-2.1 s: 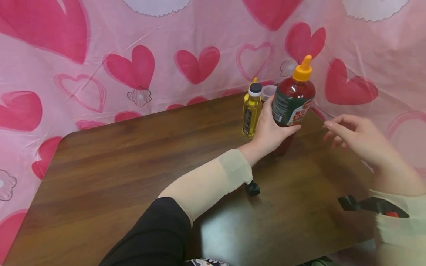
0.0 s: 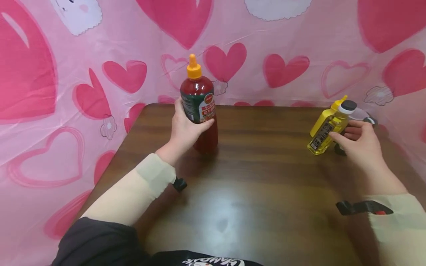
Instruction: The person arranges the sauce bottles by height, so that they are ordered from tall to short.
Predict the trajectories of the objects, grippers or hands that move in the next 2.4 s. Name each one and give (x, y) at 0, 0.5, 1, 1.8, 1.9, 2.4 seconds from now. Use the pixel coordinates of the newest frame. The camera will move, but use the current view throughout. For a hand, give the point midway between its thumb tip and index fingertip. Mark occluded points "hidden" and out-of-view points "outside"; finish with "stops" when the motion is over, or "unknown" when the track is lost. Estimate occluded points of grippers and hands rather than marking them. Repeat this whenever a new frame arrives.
large red chili sauce bottle with orange nozzle: (200, 109) (181, 102) (175, 97) stops
left hand: (200, 106) (180, 99) (175, 93) stops
right hand: (344, 127) (345, 127) (342, 126) (338, 126) (336, 126) (333, 125)

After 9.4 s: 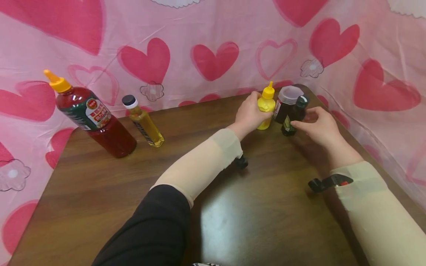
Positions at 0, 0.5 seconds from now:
yellow mustard squeeze bottle: (266, 107) (250, 109)
left hand: (269, 104) (253, 104)

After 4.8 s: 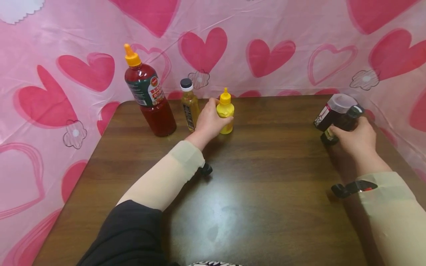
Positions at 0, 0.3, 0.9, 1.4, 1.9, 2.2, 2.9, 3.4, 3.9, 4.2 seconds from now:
small dark glass bottle with green label: (341, 126) (336, 125) (313, 111) (282, 103) (266, 106) (259, 110) (252, 113) stops
right hand: (346, 122) (341, 121) (314, 108) (282, 100) (266, 103) (258, 106) (253, 111) (253, 113) (279, 120) (323, 128)

